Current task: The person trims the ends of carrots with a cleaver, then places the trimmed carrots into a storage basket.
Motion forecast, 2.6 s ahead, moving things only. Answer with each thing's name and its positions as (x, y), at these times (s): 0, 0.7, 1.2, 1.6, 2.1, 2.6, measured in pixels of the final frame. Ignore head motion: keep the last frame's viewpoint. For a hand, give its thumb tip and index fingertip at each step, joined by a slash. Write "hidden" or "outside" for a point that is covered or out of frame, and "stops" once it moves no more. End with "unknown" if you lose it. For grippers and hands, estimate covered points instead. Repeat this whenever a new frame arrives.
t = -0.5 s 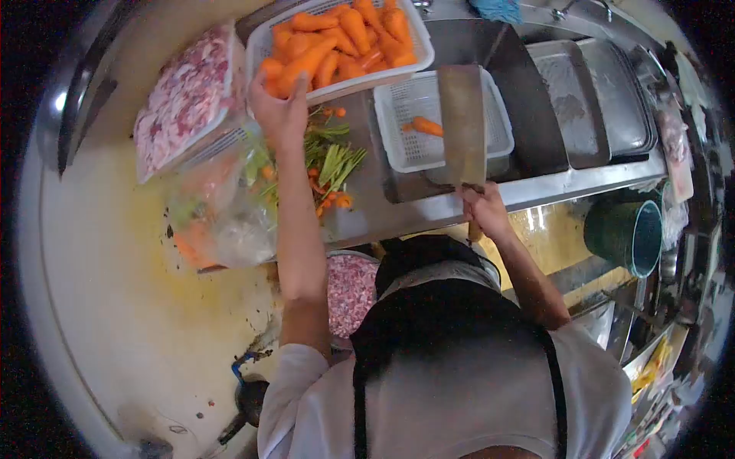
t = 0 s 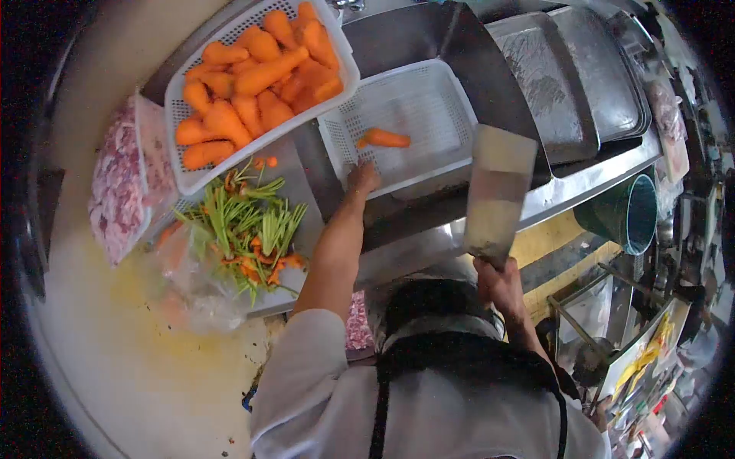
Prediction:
steel cleaver: (498, 201) (501, 178) (365, 191) (263, 299) (219, 313) (203, 326)
white basket with one carrot: (399, 126) (397, 132) (376, 156) stops
clear plastic bag with carrots: (193, 275) (193, 275) (193, 275) (178, 287) (179, 272) (181, 297)
pile of green carrot tops: (247, 227) (247, 227) (247, 227) (231, 242) (225, 260) (211, 284)
left hand: (374, 175)/(371, 162) (373, 165)/(371, 160) (204, 274)/(191, 272) (163, 328)/(150, 324) (165, 300)/(154, 292) (187, 355)/(153, 345)
right hand: (480, 259)/(479, 268) (486, 246)/(490, 250) (393, 260)/(402, 263) (311, 325)/(326, 320) (263, 347)/(275, 341) (239, 341)/(253, 338)

